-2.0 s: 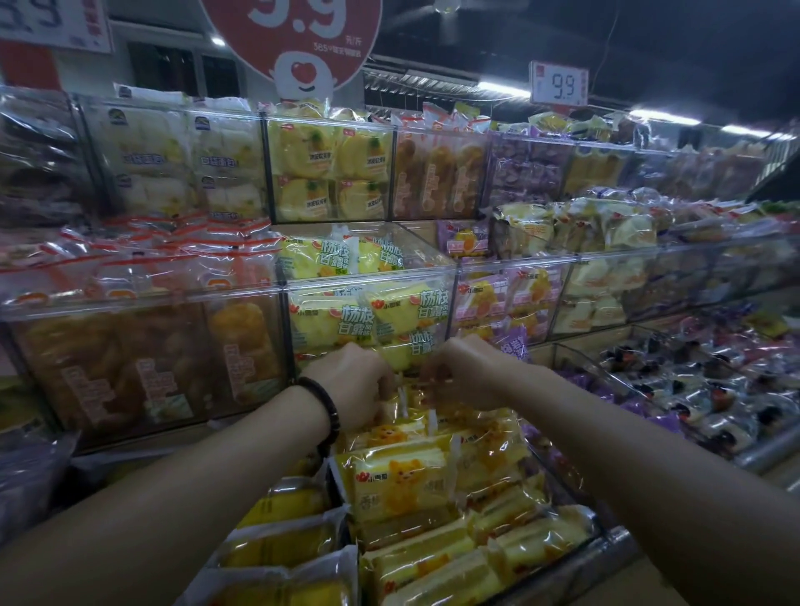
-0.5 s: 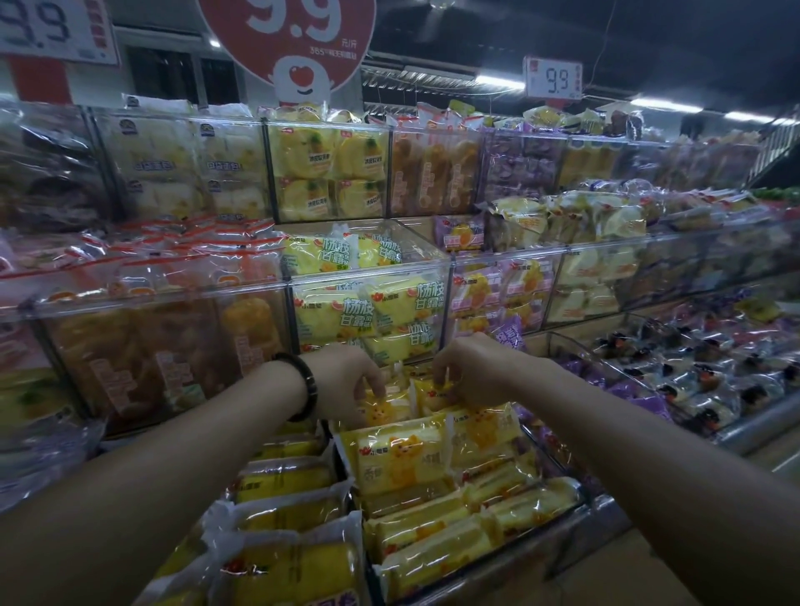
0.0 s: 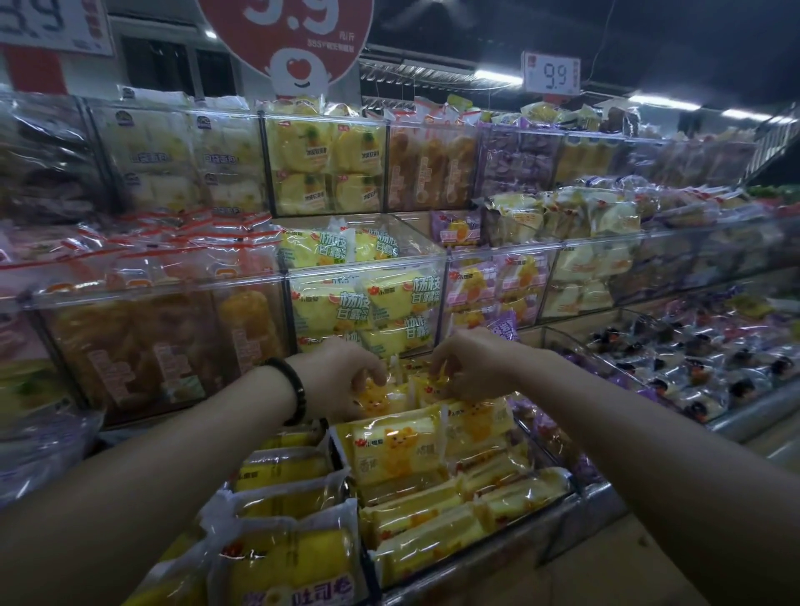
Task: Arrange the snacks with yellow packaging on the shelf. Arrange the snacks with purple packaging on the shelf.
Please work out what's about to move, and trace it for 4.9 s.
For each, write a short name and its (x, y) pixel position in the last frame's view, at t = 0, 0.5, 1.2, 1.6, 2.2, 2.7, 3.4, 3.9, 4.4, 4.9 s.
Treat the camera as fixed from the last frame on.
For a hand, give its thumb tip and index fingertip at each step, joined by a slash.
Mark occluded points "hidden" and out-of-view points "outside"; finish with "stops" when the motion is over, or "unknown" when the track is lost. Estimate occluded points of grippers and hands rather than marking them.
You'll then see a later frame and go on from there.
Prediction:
left hand: (370, 410)/(388, 380) (416, 447)/(439, 404) (397, 435)/(417, 399) (468, 448)/(472, 416) (558, 434)/(555, 407) (614, 398)/(583, 382) (510, 346)/(502, 343) (552, 369)/(545, 365) (531, 376)/(526, 366) (545, 385)/(532, 380)
right hand: (440, 390)/(431, 373) (472, 430)/(439, 396) (458, 427)/(435, 394) (521, 435)/(512, 411) (673, 444)/(666, 433) (647, 401)/(641, 391) (548, 358)/(545, 357) (556, 353)/(556, 353) (559, 360)/(553, 359) (572, 375)/(563, 370)

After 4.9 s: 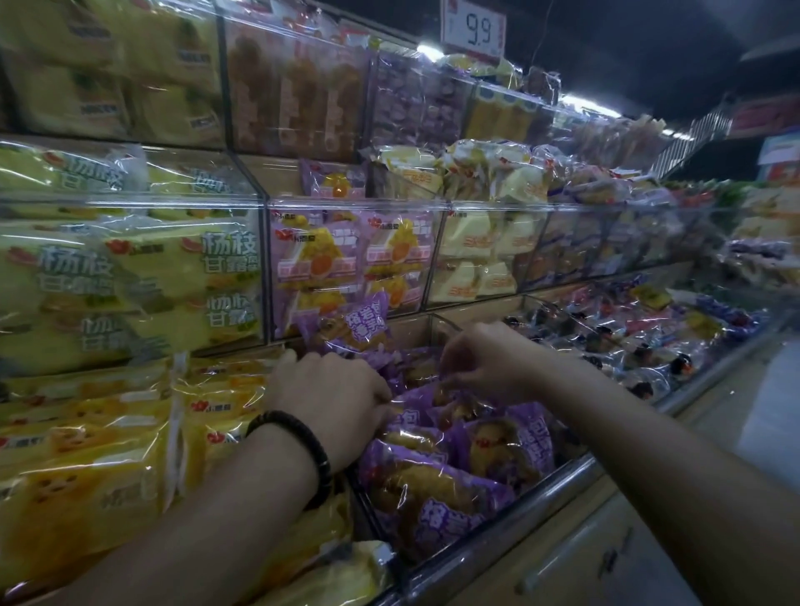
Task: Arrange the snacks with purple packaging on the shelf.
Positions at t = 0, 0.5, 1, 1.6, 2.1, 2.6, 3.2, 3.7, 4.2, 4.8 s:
purple-wrapped bread snack: (346, 327) (346, 327) (346, 327) (356, 323) (413, 294) (422, 317) (440, 318) stops
left hand: (400, 397)/(390, 388) (378, 402)/(361, 395) (396, 394)/(372, 373) (331, 342)/(315, 315) (330, 328)/(329, 295) (347, 376)/(346, 377) (335, 370)/(333, 372) (339, 382)/(333, 386) (334, 374)/(334, 374) (352, 392)/(341, 375)
right hand: (447, 380)/(439, 372) (443, 387)/(441, 373) (441, 384)/(445, 372) (378, 345)/(391, 330) (423, 314)/(440, 296) (439, 330)/(452, 309) (388, 383)/(375, 377) (378, 365)/(365, 350) (376, 361)/(371, 349) (383, 361)/(374, 355)

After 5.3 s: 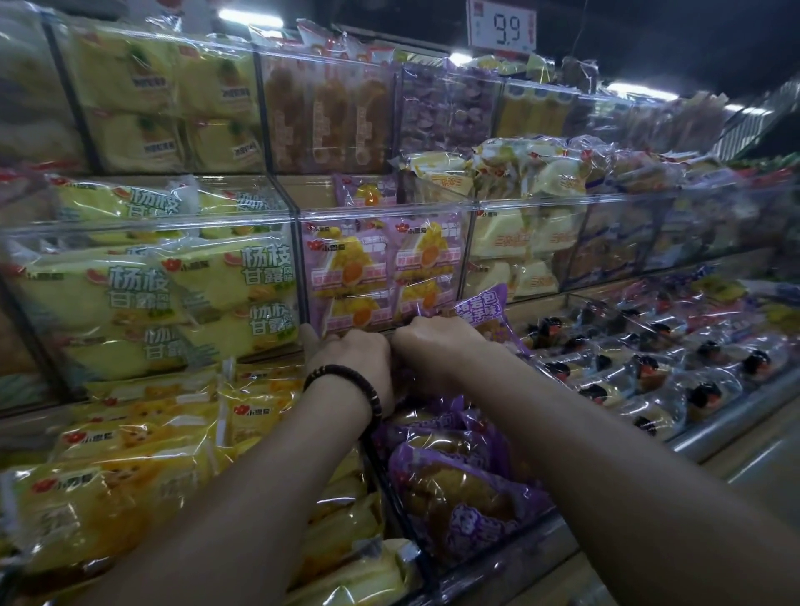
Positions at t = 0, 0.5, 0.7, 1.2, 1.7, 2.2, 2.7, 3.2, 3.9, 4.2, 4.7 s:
left hand: (381, 383)/(379, 365) (377, 396)/(372, 365) (379, 379)/(389, 375) (371, 403)/(374, 407) (375, 386)/(374, 393) (376, 392)/(382, 390) (393, 421)/(421, 422) (385, 415)/(382, 418) (405, 415)/(380, 417) (405, 413)/(379, 419) (426, 414)/(411, 388)
right hand: (400, 383)/(402, 360) (412, 387)/(400, 361) (429, 382)/(434, 371) (435, 414)/(423, 403) (422, 383)/(402, 379) (431, 412)/(419, 380) (465, 449)/(460, 432) (452, 413)/(426, 414) (469, 426)/(450, 388) (462, 417)/(478, 405) (470, 386)/(481, 379)

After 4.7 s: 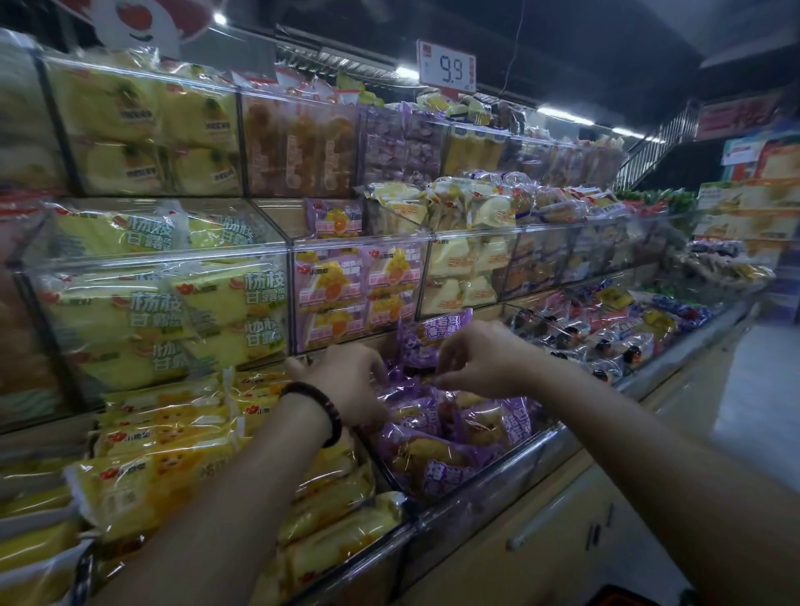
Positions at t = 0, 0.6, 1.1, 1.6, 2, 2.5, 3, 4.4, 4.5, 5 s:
purple-wrapped bread snack: (434, 337) (434, 337) (434, 337) (434, 337) (434, 337) (434, 341) (431, 345) (453, 373) (451, 372) (434, 433)
purple-wrapped bread snack: (430, 457) (433, 459) (423, 440) (427, 445) (432, 445) (426, 443) (424, 446) (421, 445) (421, 444) hidden
left hand: (400, 404)/(387, 385) (410, 442)/(400, 442) (415, 413)/(380, 428) (422, 448)/(399, 426) (407, 462)/(393, 406) (426, 436)/(407, 413) (445, 418)/(417, 404) (412, 433)/(405, 411) (410, 433)/(407, 412) (404, 423)/(411, 417)
right hand: (433, 381)/(441, 375) (435, 471)/(466, 458) (457, 410)/(420, 402) (435, 405)/(432, 400) (435, 431)/(431, 416) (449, 352)/(448, 346) (423, 329)/(441, 309) (484, 377)/(476, 345) (485, 375)/(477, 342) (457, 421)/(439, 397)

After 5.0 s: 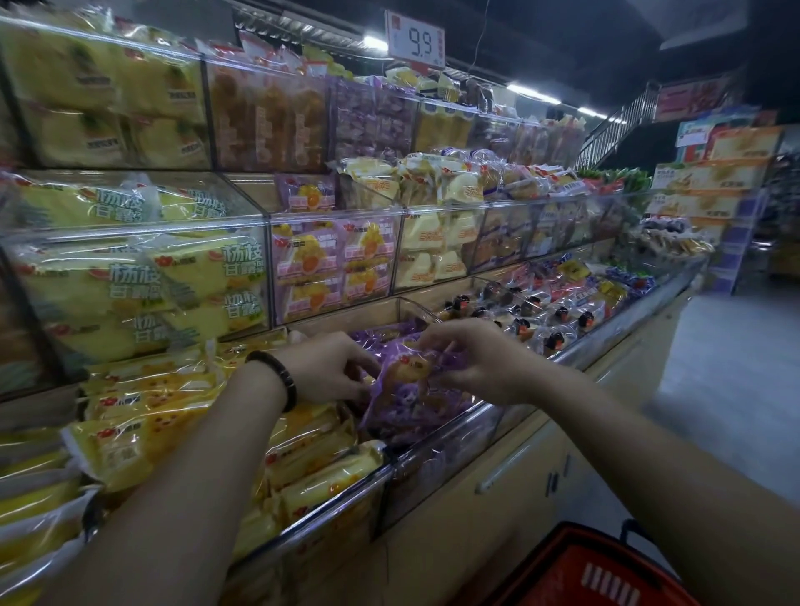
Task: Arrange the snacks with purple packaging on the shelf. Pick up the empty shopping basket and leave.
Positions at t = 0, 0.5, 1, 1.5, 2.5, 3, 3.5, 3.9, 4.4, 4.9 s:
purple-wrapped bread snack: (410, 385) (402, 407) (405, 407) (412, 414) (421, 410) (414, 452) (414, 452) (414, 452) hidden hidden
left hand: (383, 382)/(388, 377) (382, 397)/(393, 384) (424, 411)/(404, 382) (405, 431)/(385, 405) (429, 403)/(414, 399) (471, 423)/(466, 398) outside outside outside outside/(530, 586)
right hand: (430, 377)/(414, 356) (418, 400)/(398, 388) (428, 411)/(408, 406) (424, 414)/(402, 400) (454, 377)/(451, 361) (523, 414)/(523, 402) outside outside outside outside

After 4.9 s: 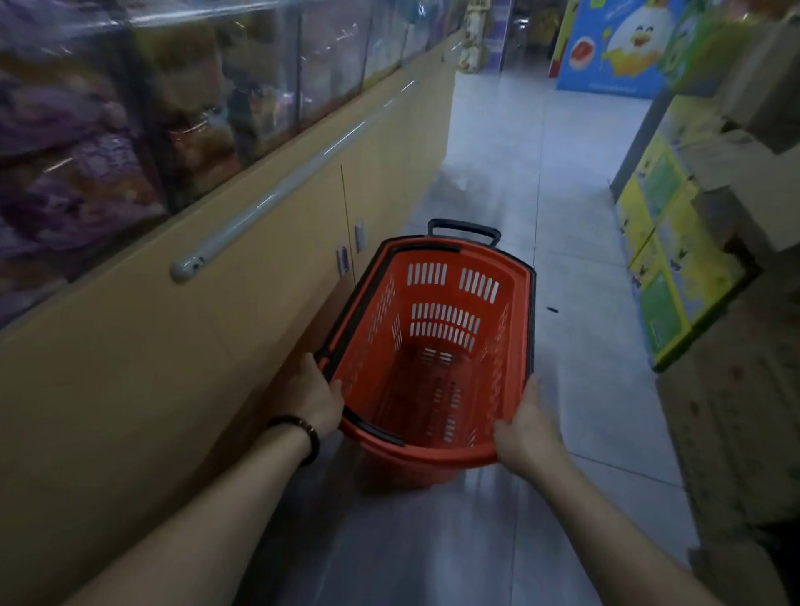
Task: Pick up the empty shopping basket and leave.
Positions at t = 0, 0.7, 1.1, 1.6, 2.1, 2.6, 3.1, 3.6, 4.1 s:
left hand: (337, 376)/(316, 360) (359, 325)/(351, 309) (383, 301)/(378, 288) (425, 237)/(427, 221) (462, 178)/(464, 167) (485, 136)/(488, 125) (497, 108)/(501, 93) (504, 88)/(497, 89) (506, 78)/(501, 79)
right hand: (496, 417)/(531, 376) (494, 369)/(533, 326) (515, 322)/(546, 290) (537, 252)/(560, 224) (550, 180)/(567, 164) (556, 140)/(569, 127) (555, 111)/(566, 100) (553, 94)/(563, 83) (551, 82)/(560, 74)

